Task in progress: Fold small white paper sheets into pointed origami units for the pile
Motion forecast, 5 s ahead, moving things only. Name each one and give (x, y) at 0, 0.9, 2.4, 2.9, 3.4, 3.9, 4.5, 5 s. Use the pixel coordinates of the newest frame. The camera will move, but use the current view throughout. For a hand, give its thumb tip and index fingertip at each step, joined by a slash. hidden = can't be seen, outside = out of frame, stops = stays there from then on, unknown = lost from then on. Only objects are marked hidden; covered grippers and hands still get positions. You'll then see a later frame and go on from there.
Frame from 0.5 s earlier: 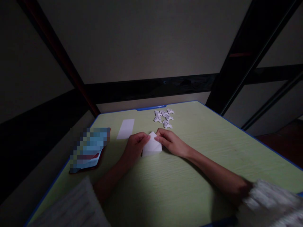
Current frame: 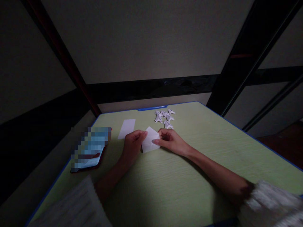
creased white origami paper: (151, 140) (154, 135) (156, 141) (156, 143) (155, 141) (156, 140) (159, 142) (158, 144)
left hand: (147, 132)/(146, 141) (148, 133)/(150, 140) (153, 142)/(153, 138) (150, 135)/(154, 139) (153, 136)/(154, 140) (154, 138)/(155, 141) (158, 144)/(159, 142) (155, 142)/(155, 142)
right hand: (153, 141)/(160, 142) (155, 142)/(159, 124) (153, 141)/(156, 138) (155, 142)/(156, 139) (160, 140)/(156, 136) (163, 135)/(158, 137) (160, 135)/(160, 138) (156, 137)/(156, 138)

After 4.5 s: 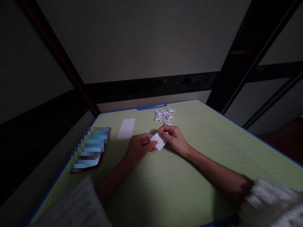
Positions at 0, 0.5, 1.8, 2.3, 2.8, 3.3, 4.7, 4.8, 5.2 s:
left hand: (158, 142)/(159, 141) (155, 141)/(155, 141) (156, 142)/(157, 145) (156, 143)/(157, 146) (154, 141)/(154, 146) (156, 143)/(155, 148) (155, 140)/(152, 147) stops
right hand: (160, 133)/(159, 137) (156, 136)/(156, 137) (156, 139)/(159, 140) (157, 140)/(159, 141) (155, 140)/(161, 130) (156, 138)/(163, 131) (157, 133)/(163, 139) (157, 133)/(165, 138) (161, 127)/(170, 135)

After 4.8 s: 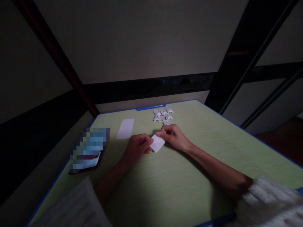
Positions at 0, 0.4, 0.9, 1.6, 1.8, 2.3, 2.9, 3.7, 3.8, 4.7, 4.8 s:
creased white origami paper: (157, 143) (156, 141) (154, 138) (154, 143) (143, 133) (150, 137) (156, 141) (155, 143) (156, 144) stops
left hand: (154, 140)/(151, 147) (153, 140)/(150, 147) (151, 137)/(148, 144) (151, 139)/(149, 146) (140, 133)/(140, 139) (146, 134)/(145, 141) (152, 139)/(150, 145) stops
right hand: (156, 133)/(164, 139) (160, 128)/(169, 135) (161, 135)/(160, 133) (159, 137)/(159, 139) (164, 127)/(164, 130) (157, 134)/(156, 136) (161, 135)/(156, 136) (161, 132)/(162, 138) (159, 134)/(162, 139) (155, 145)/(160, 145) (155, 145)/(159, 146)

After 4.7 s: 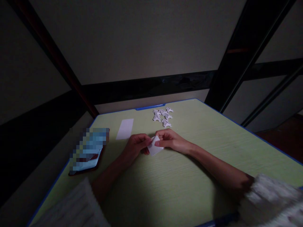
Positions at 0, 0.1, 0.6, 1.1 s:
right hand: (154, 145)/(160, 145) (154, 144)/(159, 145) (156, 134)/(160, 142) (155, 136)/(159, 143)

